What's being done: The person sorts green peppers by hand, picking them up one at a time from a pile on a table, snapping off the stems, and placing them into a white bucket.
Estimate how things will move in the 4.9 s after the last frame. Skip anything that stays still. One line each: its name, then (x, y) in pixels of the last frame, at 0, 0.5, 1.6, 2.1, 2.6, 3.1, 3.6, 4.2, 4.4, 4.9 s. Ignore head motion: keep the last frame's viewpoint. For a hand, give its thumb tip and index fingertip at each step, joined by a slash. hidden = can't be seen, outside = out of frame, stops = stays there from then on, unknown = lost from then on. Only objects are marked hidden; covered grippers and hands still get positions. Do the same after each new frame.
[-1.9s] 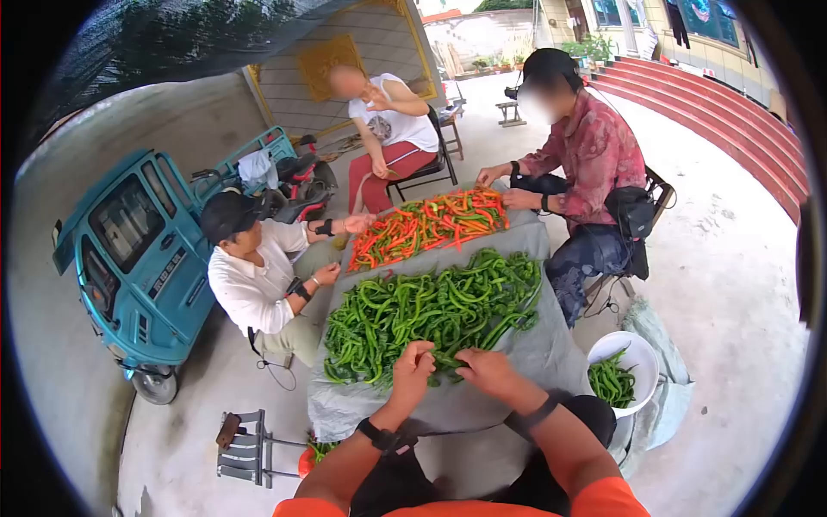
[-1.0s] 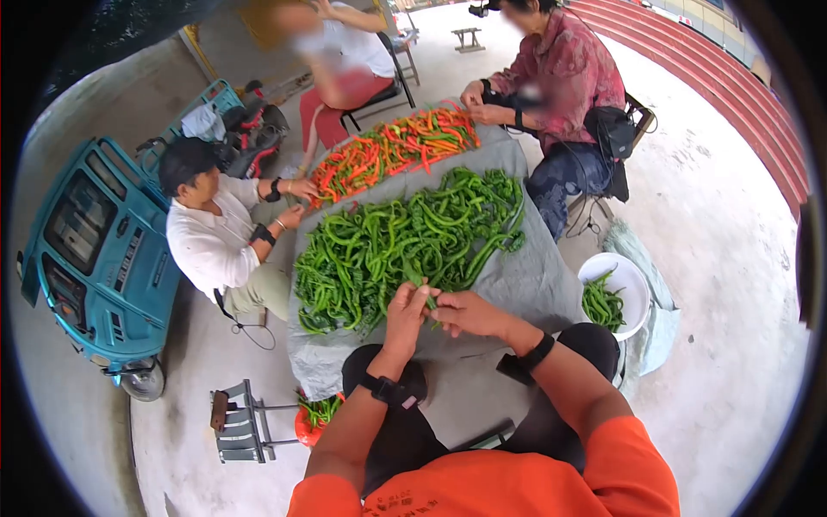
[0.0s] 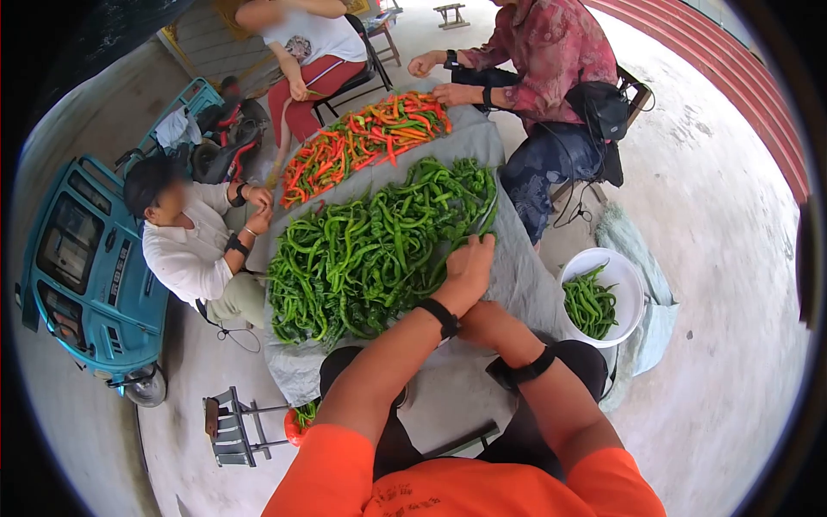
long slender green pepper: (488, 220) (482, 233) (438, 267) (432, 277) (416, 309) (421, 280) (450, 267) (475, 264) (467, 264) (449, 267)
left hand: (484, 257)/(483, 245) (477, 251)/(472, 228) (416, 279)/(413, 270) (412, 293)/(412, 286) (405, 278)/(416, 280) (395, 269)/(398, 270) (432, 298)/(435, 289) (405, 304)/(404, 291) (406, 301)/(406, 291) (370, 275)/(381, 275)
right hand: (457, 329)/(455, 320) (464, 332)/(461, 320) (459, 327)/(459, 323) (450, 262)/(444, 270) (427, 291)/(420, 295) (436, 282)/(439, 266) (450, 271)/(449, 280) (473, 264)/(478, 282) (469, 266)/(477, 279) (419, 276)/(415, 280)

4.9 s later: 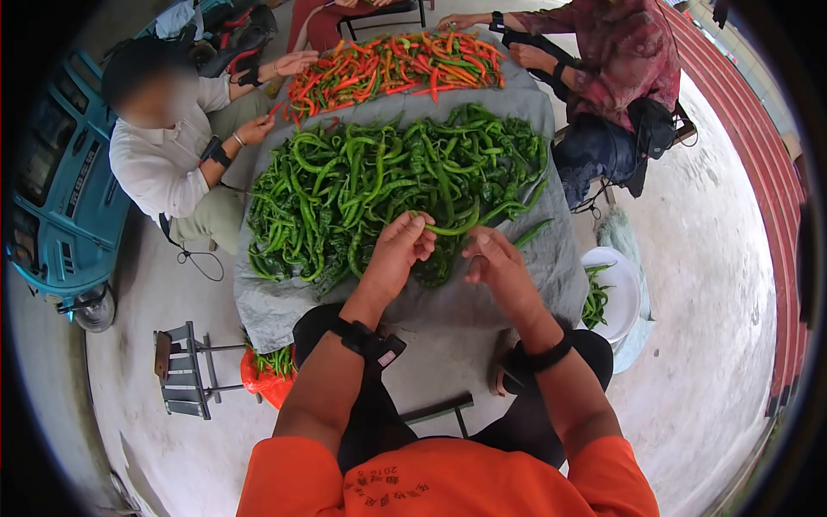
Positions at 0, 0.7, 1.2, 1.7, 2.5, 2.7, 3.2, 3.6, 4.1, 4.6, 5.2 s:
curved green pepper: (457, 227) (550, 254) (550, 252) (558, 250) stops
small dark green pepper: hidden hidden (421, 227) (450, 240) (522, 226) (519, 228) (519, 228) hidden hidden hidden hidden
short bent green pepper: hidden hidden hidden hidden hidden (419, 224) (451, 233) (509, 213) hidden hidden hidden
thin green pepper: hidden hidden hidden hidden hidden hidden hidden hidden (435, 226) (462, 244) hidden
left hand: (419, 218)/(431, 222) (436, 269)/(430, 254) (423, 232)/(420, 232) (440, 225)/(442, 226) (430, 233)/(425, 223) (417, 219)/(413, 220) (434, 220)/(434, 223) (425, 237)/(420, 226) (437, 243)/(432, 227) (454, 254)/(456, 246) (451, 259)/(433, 238)
right hand: (484, 234)/(469, 237) (555, 237)/(559, 229) (545, 231)/(551, 217) (456, 261)/(468, 229) (534, 234)/(534, 222) (529, 234)/(529, 220) (459, 253)/(463, 230) (502, 224)/(505, 211) (486, 233)/(484, 221) (480, 232)/(472, 234) (514, 208)/(513, 194)

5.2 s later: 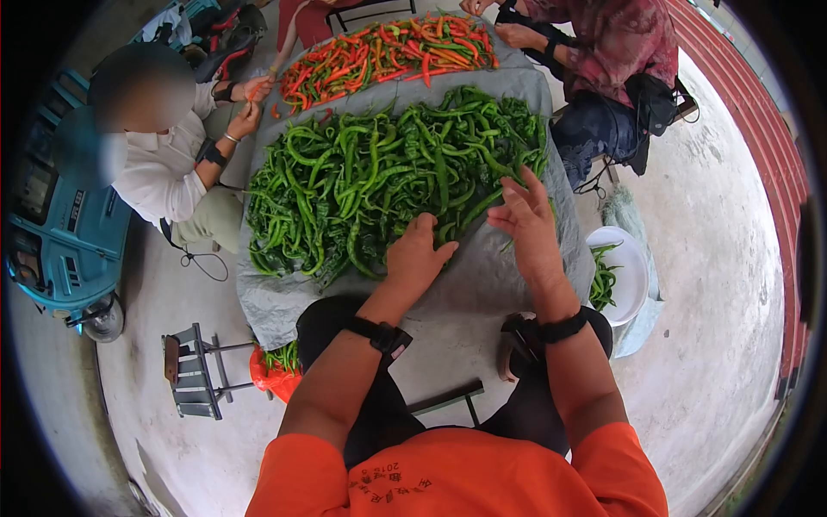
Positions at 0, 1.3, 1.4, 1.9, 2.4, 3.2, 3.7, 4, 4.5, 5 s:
long light green pepper: hidden hidden hidden (377, 166) (447, 155) (468, 225) (528, 164) (515, 176) (525, 226) (503, 196)
stubby light green pepper: hidden hidden hidden hidden hidden hidden hidden (433, 242) (419, 235) (423, 220)
left hand: (452, 244)/(431, 224) (346, 212)/(341, 193) (357, 207)/(345, 190) (360, 191)/(353, 188) (398, 201)/(402, 197) (431, 239)/(433, 235) (444, 248)/(423, 250) (440, 258)/(418, 254) (417, 241)/(407, 232) (409, 227)/(413, 220)
right hand: (513, 188)/(511, 175) (635, 217)/(627, 213) (644, 231)/(632, 228) (601, 211)/(590, 204) (513, 198)/(495, 188) (513, 206)/(499, 206) (556, 194)/(550, 178) (569, 201)/(559, 183) (579, 191)/(561, 199) (539, 186)/(541, 173)

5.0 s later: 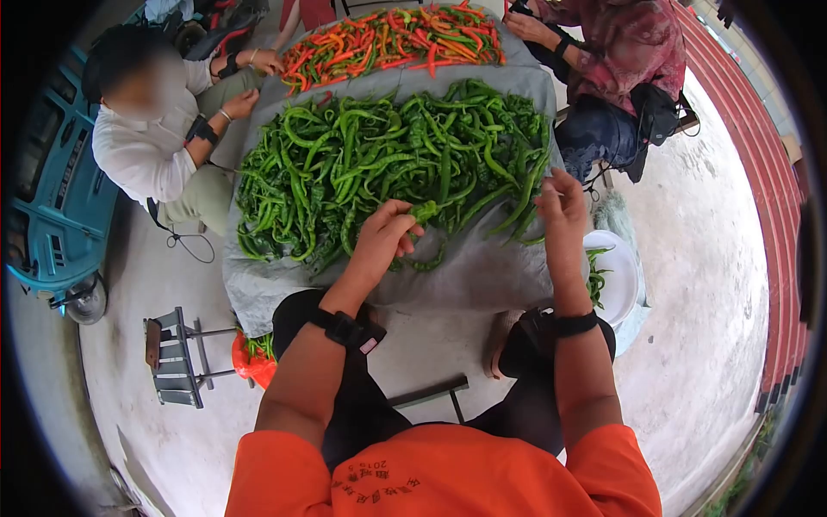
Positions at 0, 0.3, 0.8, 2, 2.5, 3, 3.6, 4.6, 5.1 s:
stubby light green pepper: (424, 211) (453, 223) (510, 205) (502, 206) stops
small curled green pepper: hidden hidden hidden (442, 240) (461, 227) (624, 226) hidden hidden hidden
stubby wrinkled green pepper: hidden hidden hidden hidden hidden (412, 230) (419, 224) (443, 215) (463, 233)
left hand: (409, 216)/(413, 210) (435, 222)/(443, 222) (429, 270)/(424, 254) (445, 227)/(451, 239) (432, 207)/(439, 216) (406, 217)/(407, 208) (411, 232)/(419, 216) (421, 209)/(427, 202) (388, 221)/(386, 197)
right hand: (545, 185)/(547, 172) (475, 227)/(471, 219) (534, 197)/(531, 197) (471, 225)/(467, 226) (489, 216)/(485, 216) (645, 225)/(640, 226) (627, 228)/(617, 221) (478, 235)/(475, 221) (476, 224)/(481, 225)

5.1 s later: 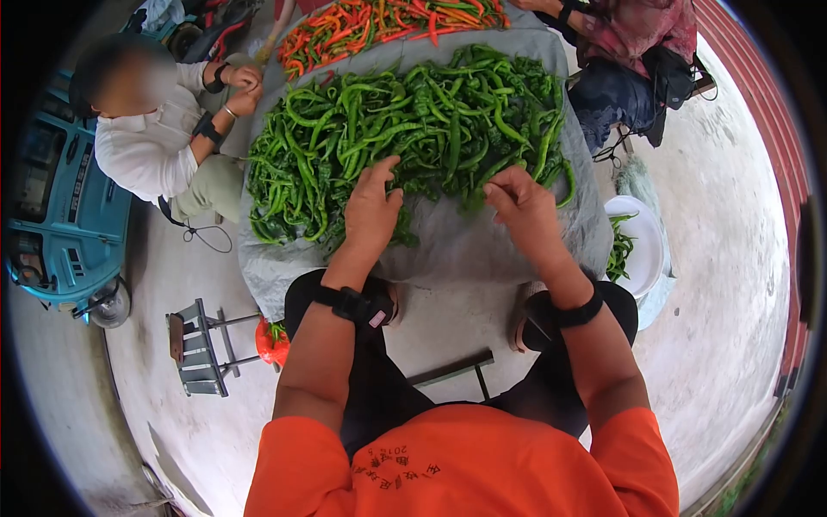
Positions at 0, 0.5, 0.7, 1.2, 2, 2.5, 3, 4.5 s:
long curved green pepper: hidden hidden hidden hidden hidden (360, 226) (360, 204) (460, 213)
left hand: (398, 193)/(394, 168) (408, 208)/(406, 178) (410, 210)/(404, 183) (414, 212)/(412, 202) (395, 235)/(407, 210) (352, 201)/(347, 203) (363, 214)/(346, 219) (433, 205)/(433, 196)
right hand: (489, 191)/(495, 191) (460, 205)/(469, 184) (466, 206)/(471, 183) (464, 223)/(467, 215) (441, 240)/(436, 234) (453, 240)/(446, 235) (444, 245)/(439, 240) (490, 176)/(506, 166)

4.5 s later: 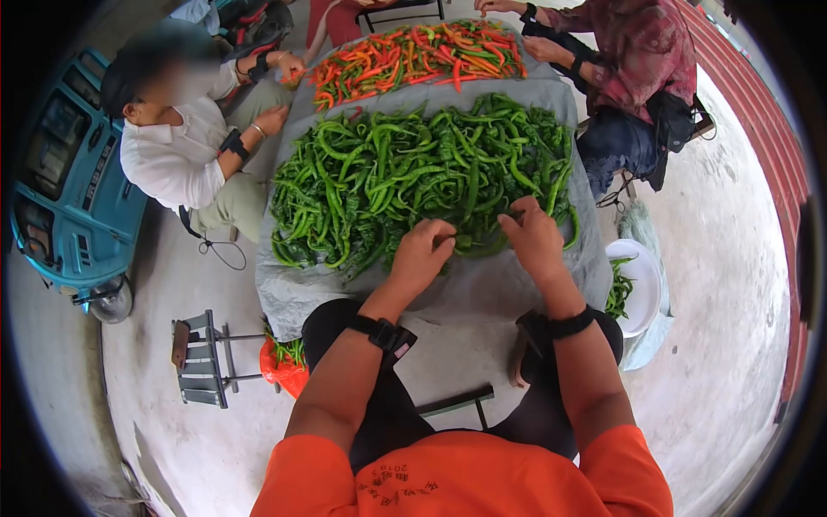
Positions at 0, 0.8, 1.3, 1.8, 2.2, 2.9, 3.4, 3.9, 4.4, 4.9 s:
straight dark green pepper: hidden (481, 191) (489, 228) (485, 225) (481, 221) (471, 231) (471, 231) hidden hidden hidden
long thin green pepper: hidden hidden hidden hidden hidden hidden (419, 188) (468, 257) (461, 226) (453, 201)
left hand: (452, 243)/(452, 234) (467, 218)/(462, 216) (483, 240)/(489, 250) (477, 243)/(476, 244) (459, 243)/(462, 226) (413, 204)/(407, 193) (415, 205)/(414, 200) (450, 309)/(448, 298) (397, 249)/(395, 240) (405, 222)/(403, 212)
right hand: (504, 219)/(518, 210) (505, 215)/(505, 208) (498, 211)/(494, 221) (511, 203)/(506, 205) (512, 210)/(507, 203) (512, 211)/(513, 197) (500, 218)/(495, 205) (471, 224)/(466, 221) (491, 203)/(484, 198) (509, 187)/(508, 178)

